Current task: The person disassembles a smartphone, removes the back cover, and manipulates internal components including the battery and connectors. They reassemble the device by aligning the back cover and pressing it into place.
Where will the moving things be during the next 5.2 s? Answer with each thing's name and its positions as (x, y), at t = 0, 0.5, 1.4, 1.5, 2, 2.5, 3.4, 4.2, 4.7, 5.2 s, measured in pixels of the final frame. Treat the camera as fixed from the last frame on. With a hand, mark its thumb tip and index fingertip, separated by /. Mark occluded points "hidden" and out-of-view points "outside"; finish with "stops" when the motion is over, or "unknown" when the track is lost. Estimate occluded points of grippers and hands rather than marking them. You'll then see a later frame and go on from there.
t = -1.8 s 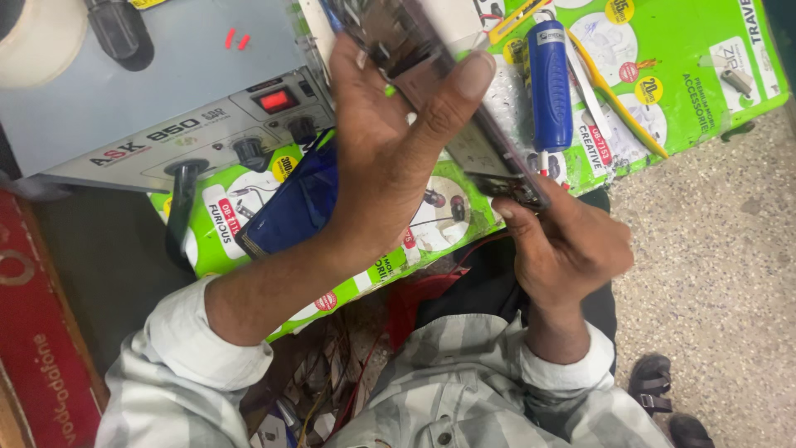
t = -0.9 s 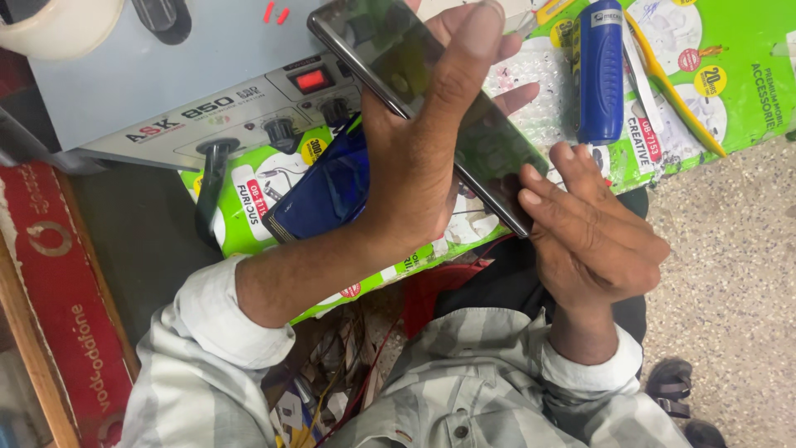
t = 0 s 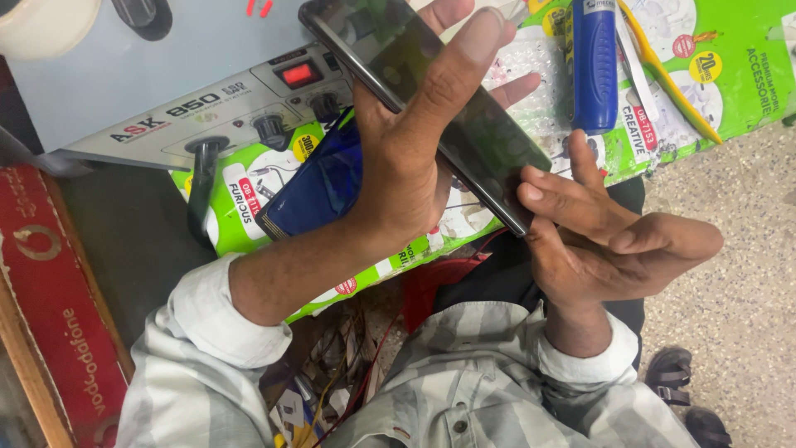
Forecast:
black smartphone without back cover: (432, 106) (430, 111) (452, 91) (453, 84) (423, 179) (431, 198) (497, 104) (586, 206) (581, 210) (580, 199)
left hand: (469, 64)/(471, 28) (491, 74)/(473, 31) (472, 92)/outside (466, 110)/outside (452, 216)/(456, 157) (469, 230)/(476, 181) (549, 145)/(573, 57) (572, 246)/(634, 133) (555, 253)/(619, 153) (574, 234)/(599, 147)
right hand: (552, 202)/(628, 228) (547, 205)/(629, 234) (515, 202)/(531, 248) (527, 202)/(571, 256) (569, 264)/(575, 223) (550, 257)/(566, 238) (535, 187)/(541, 156) (588, 208)/(631, 161) (589, 216)/(629, 184) (594, 200)/(627, 172)

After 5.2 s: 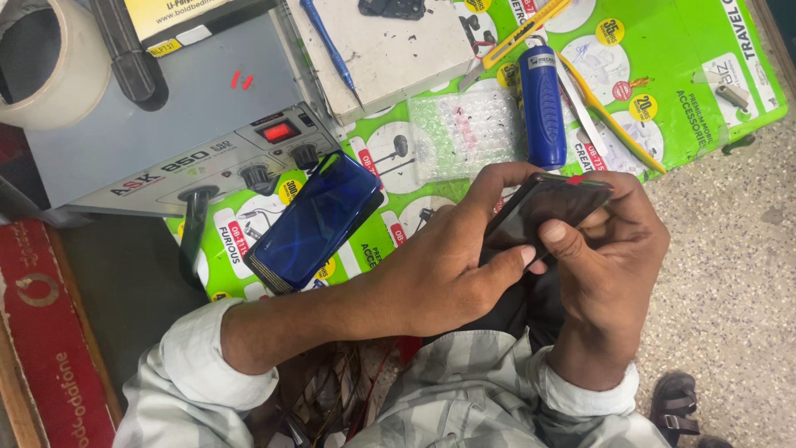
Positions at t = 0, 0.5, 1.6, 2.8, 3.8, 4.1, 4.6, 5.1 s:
black smartphone without back cover: (535, 221) (542, 217) (563, 252) (609, 254) (590, 263) (597, 285) (584, 287) (586, 291)
left hand: (528, 253)/(542, 176) (507, 268)/(530, 182) (503, 309)/(545, 211) (516, 260)/(524, 229) (515, 289)/(517, 265) (591, 308)/(588, 261) (576, 311)/(583, 265) (579, 311)/(589, 262)
right hand: (549, 221)/(577, 195) (572, 205)/(585, 179) (593, 267)/(616, 226) (696, 280)/(725, 252) (641, 251)/(661, 224) (586, 265)/(614, 222) (582, 277)/(606, 235) (586, 278)/(610, 246)

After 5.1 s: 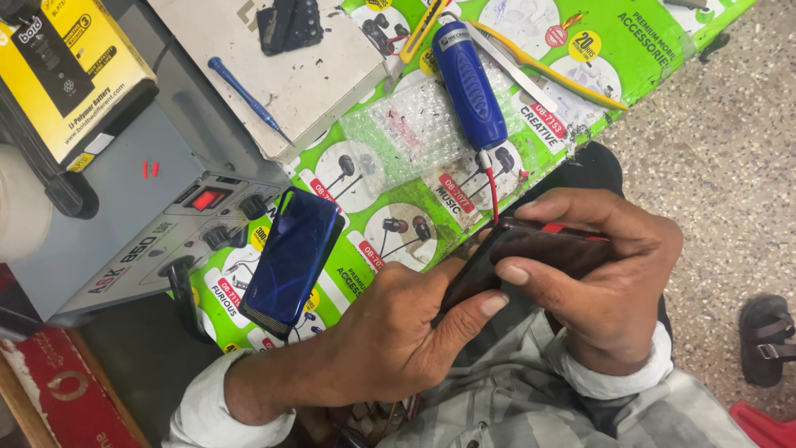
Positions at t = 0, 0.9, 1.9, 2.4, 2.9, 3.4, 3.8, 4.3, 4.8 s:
black smartphone without back cover: (510, 276) (513, 278) (490, 266) (490, 268) (494, 274) (491, 272) (501, 274) (500, 275) (490, 261)
left hand: (495, 303)/(505, 247) (499, 312)/(502, 257) (471, 283)/(476, 271) (474, 288)/(482, 268) (478, 290)/(488, 259) (478, 293)/(487, 263) (489, 298)/(479, 277) (489, 303)/(488, 264) (474, 278)/(481, 256)
right hand: (513, 261)/(532, 221) (516, 274)/(539, 242) (519, 255)/(527, 203) (523, 260)/(521, 205) (529, 267)/(527, 220) (523, 264)/(532, 216) (533, 258)/(547, 248) (537, 266)/(559, 247) (523, 254)/(576, 152)

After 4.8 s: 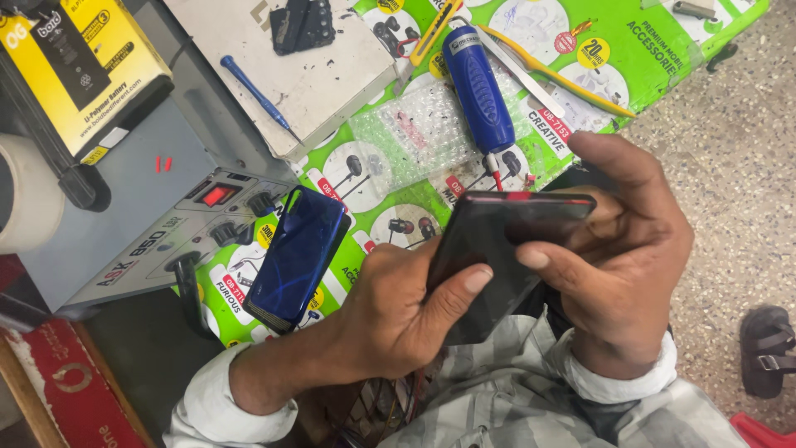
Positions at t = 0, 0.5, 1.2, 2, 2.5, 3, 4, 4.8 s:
black smartphone without back cover: (498, 259) (458, 238) (329, 201) (308, 236) (364, 149) (369, 159) (360, 164) (383, 163)
left hand: (482, 275)/(488, 253) (447, 225)/(445, 262) (234, 214)/(364, 190) (238, 252)/(323, 218) (364, 176)/(388, 184) (363, 165)/(388, 184) (356, 170)/(382, 191) (387, 215)/(369, 197)
right hand: (531, 252)/(586, 151) (540, 225)/(588, 109) (459, 283)/(458, 226) (464, 297)/(465, 265) (492, 173)/(482, 173) (492, 160)/(481, 118) (455, 230)/(471, 211) (472, 230)/(497, 247)

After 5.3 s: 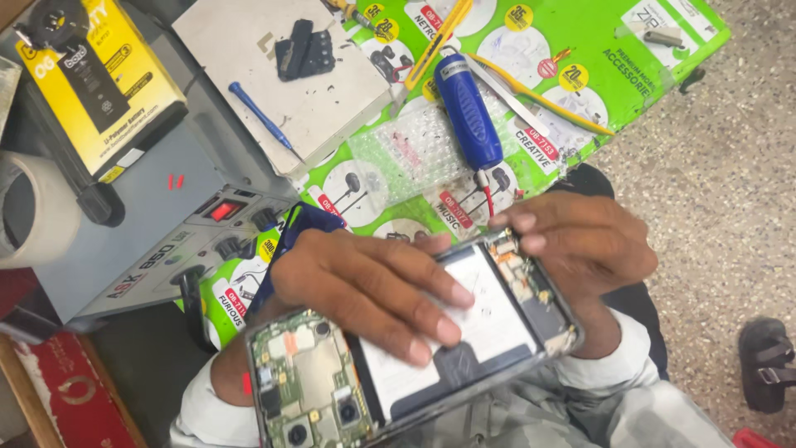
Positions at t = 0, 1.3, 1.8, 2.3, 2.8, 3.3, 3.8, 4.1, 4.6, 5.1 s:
black smartphone without back cover: (417, 348) (398, 385) (399, 369) (406, 368) (406, 363) (404, 367) (398, 361) (398, 356) (403, 352) (439, 237)
left hand: (377, 344)/(411, 353) (369, 408)/(395, 416) (378, 387)/(411, 391) (393, 400)/(420, 381) (393, 396)/(415, 375) (390, 400)/(420, 380) (385, 390)/(418, 374) (385, 385)/(420, 365) (389, 376)/(423, 357) (441, 258)/(454, 250)
right hand: (514, 231)/(538, 227) (525, 285)/(542, 286) (538, 269)/(534, 261) (505, 289)/(518, 265) (505, 274)/(516, 255) (508, 269)/(522, 253) (512, 282)/(517, 251) (510, 267)/(513, 243) (502, 250)/(510, 224) (471, 236)/(478, 143)

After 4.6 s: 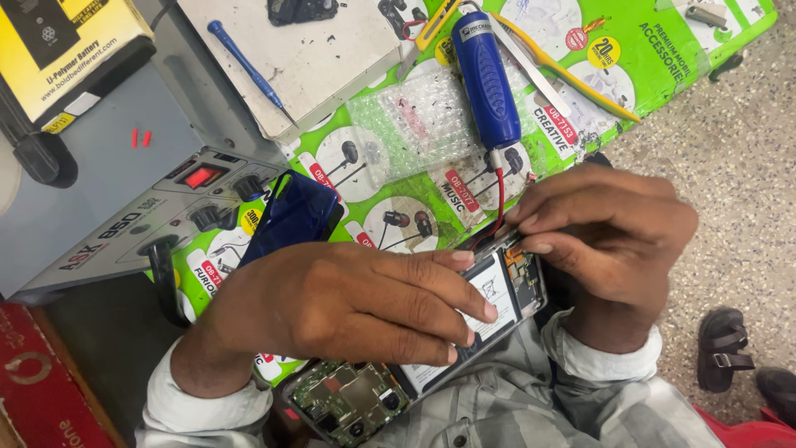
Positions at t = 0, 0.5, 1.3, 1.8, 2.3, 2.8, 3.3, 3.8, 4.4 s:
black smartphone without back cover: (417, 346) (452, 218) (444, 177) (472, 191) (480, 194) (482, 198) (489, 204) (481, 202) (488, 207)
left hand: (404, 373)/(441, 353) (462, 243)/(479, 235) (454, 188)/(483, 145) (478, 216)/(480, 135) (491, 222)/(495, 137) (495, 234)/(496, 155) (498, 238)/(511, 154) (492, 241)/(497, 154) (491, 249)/(495, 161)
right hand: (525, 237)/(534, 208) (484, 218)/(494, 116) (501, 178)/(599, 103) (497, 210)/(500, 199) (495, 220)/(492, 213) (490, 227)/(494, 211) (493, 228)/(509, 217) (489, 232)/(507, 213) (495, 237)/(500, 221)

